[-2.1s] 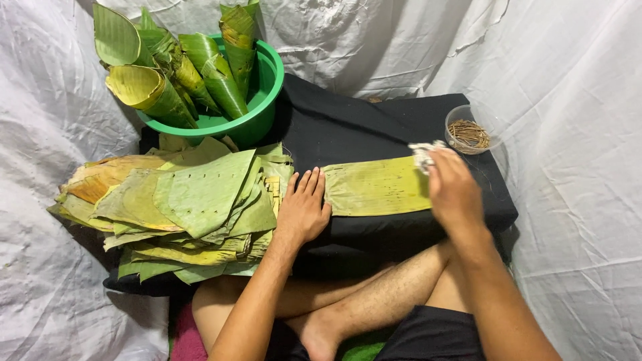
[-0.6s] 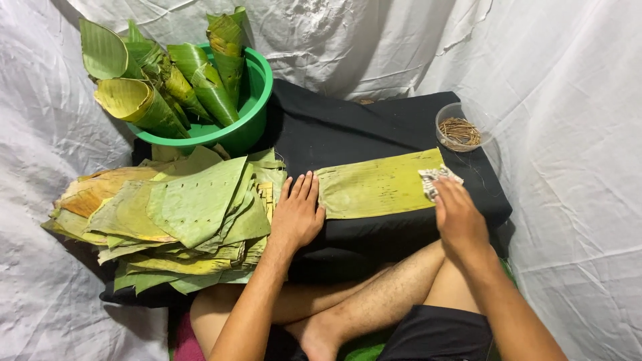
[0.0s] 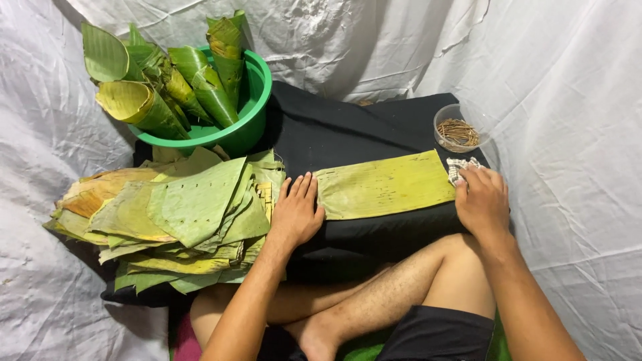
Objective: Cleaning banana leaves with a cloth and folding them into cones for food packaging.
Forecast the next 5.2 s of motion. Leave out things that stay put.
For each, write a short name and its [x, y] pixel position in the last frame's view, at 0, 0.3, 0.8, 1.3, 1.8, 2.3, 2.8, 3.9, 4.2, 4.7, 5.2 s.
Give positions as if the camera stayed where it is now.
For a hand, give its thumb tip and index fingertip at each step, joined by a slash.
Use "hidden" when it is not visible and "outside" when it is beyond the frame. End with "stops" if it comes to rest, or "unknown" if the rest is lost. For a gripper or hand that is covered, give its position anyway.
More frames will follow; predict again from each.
white patterned cloth: [461, 169] [463, 171] [463, 171] [463, 171] [466, 169] [359, 120] [321, 165] [419, 149] [386, 144] [324, 178] [377, 169]
yellow-green banana leaf strip: [381, 186] [379, 188] [375, 174] [383, 178] [375, 180] stops
left hand: [321, 208]/[313, 180] [321, 191]/[314, 167] [310, 170]/[310, 163] [318, 204]/[324, 194] [318, 202]/[322, 182] [316, 198]/[314, 180] [317, 197]/[313, 181] [317, 201]/[313, 180] [317, 203]/[312, 180] [317, 203]/[311, 187] [317, 202]/[312, 180]
right hand: [459, 183]/[460, 171] [435, 169]/[441, 160] [435, 155]/[436, 147] [455, 184]/[447, 174] [474, 186]/[466, 170] [370, 140]/[363, 119] [326, 183]/[318, 167] [426, 167]/[417, 153] [400, 164]/[383, 145] [335, 200]/[320, 182] [387, 192]/[371, 176]

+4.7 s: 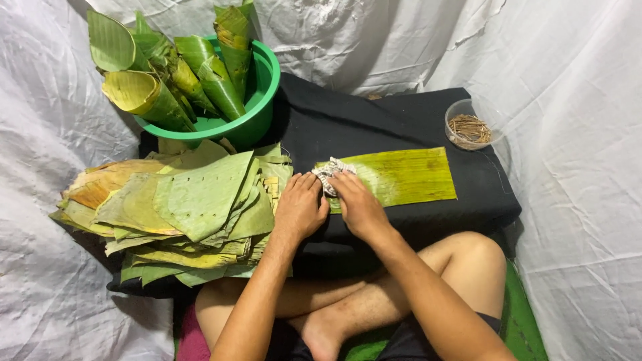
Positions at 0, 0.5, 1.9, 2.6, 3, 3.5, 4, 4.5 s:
white patterned cloth: [332, 174] [387, 167] [340, 187] [452, 173] [456, 165] [338, 195] [350, 195] [396, 190]
right hand: [343, 198]/[328, 179] [396, 190]/[380, 173] [350, 214]/[334, 193] [456, 195]/[445, 175] [463, 185]/[453, 164] [345, 222]/[330, 198] [363, 222]/[347, 200] [407, 216]/[392, 193]

